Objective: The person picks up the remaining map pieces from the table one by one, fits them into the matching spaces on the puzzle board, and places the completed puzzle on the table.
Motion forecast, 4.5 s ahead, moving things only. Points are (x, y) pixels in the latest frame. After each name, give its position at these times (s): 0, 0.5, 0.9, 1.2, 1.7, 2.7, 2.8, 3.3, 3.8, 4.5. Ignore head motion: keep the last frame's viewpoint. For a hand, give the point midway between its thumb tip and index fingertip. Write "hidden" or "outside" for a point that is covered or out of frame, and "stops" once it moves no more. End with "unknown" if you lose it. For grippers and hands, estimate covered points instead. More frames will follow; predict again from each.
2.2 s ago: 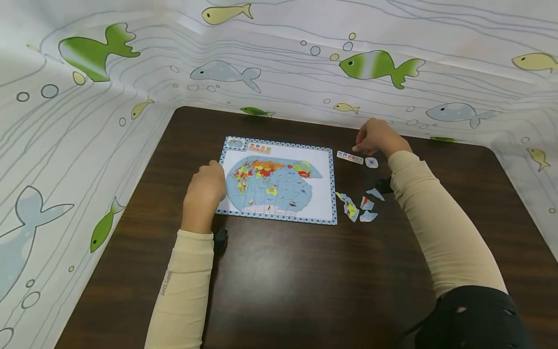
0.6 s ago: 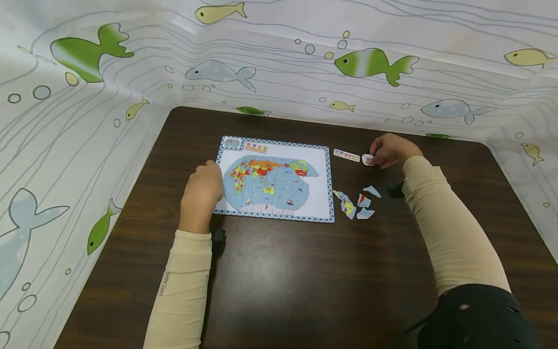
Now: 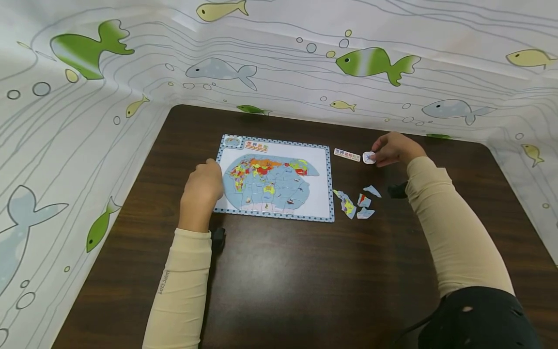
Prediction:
white compass rose puzzle piece: (369, 157) (362, 151) (350, 150) (339, 149) (325, 149) (294, 149) (291, 149) (281, 149) stops
right hand: (370, 156) (362, 149) (351, 147) (340, 147) (325, 145) (293, 146) (291, 146) (281, 147) stops

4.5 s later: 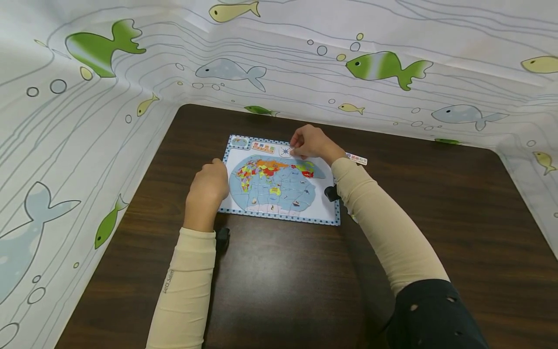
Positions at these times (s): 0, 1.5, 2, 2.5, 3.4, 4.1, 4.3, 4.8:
right hand: (288, 150) (315, 149) (323, 150) (336, 150) (355, 155) (359, 158) stops

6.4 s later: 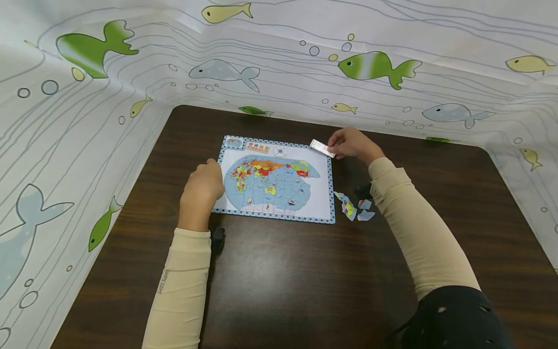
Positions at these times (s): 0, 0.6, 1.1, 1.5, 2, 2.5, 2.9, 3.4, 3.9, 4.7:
white title strip puzzle piece: (323, 148) (311, 150) stops
right hand: (325, 148) (314, 149) (312, 151) (311, 151) (312, 152) (319, 152) (326, 163) (331, 176) (335, 191) (339, 199)

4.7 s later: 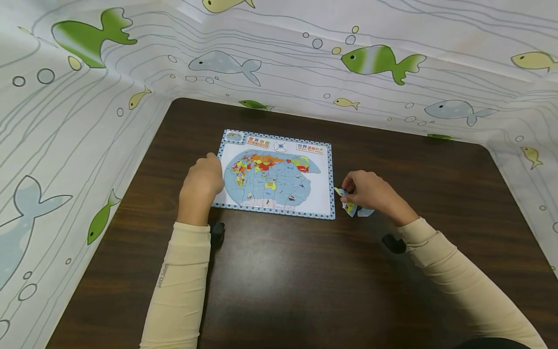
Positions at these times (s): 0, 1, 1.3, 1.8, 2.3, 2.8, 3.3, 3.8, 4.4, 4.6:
South America map puzzle piece: (347, 202) (348, 195) (340, 191) (322, 186) (317, 186) stops
right hand: (340, 196) (341, 187) (334, 183) (317, 177) (310, 177) (307, 176) (307, 176) (308, 177) (313, 175) (317, 175)

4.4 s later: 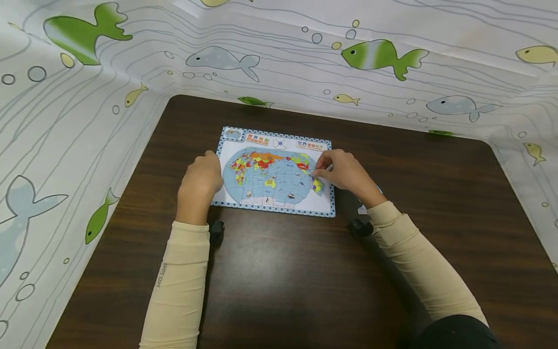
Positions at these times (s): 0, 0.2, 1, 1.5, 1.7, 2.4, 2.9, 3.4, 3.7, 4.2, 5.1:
light blue triangular ocean puzzle piece: (375, 187) (375, 187) (375, 187) (375, 187) (374, 187) (376, 184) (373, 183) (367, 180) (361, 177) (348, 172) (324, 172)
right hand: (313, 173) (317, 173) (352, 176) (365, 180) (368, 183) (372, 184) (373, 181) (368, 177) (362, 175) (348, 170) (323, 170)

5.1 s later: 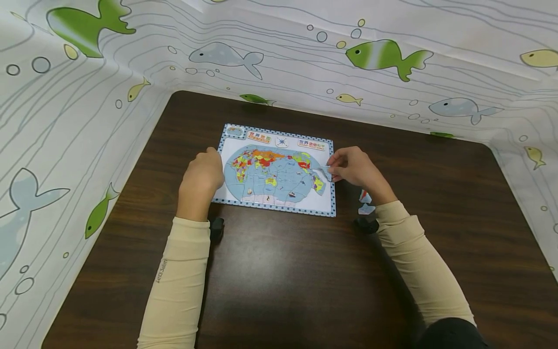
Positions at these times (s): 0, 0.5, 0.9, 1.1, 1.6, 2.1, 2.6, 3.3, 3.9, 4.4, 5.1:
blue puzzle piece with red patch: (365, 197) (365, 197) (365, 197) (365, 197) (365, 197) (365, 197) (365, 197) (366, 197) (365, 196) (362, 195) (347, 191)
right hand: (325, 169) (320, 171) (319, 171) (319, 170) (323, 171) (337, 177) (346, 182) (361, 196) (361, 196) (360, 193) (347, 188)

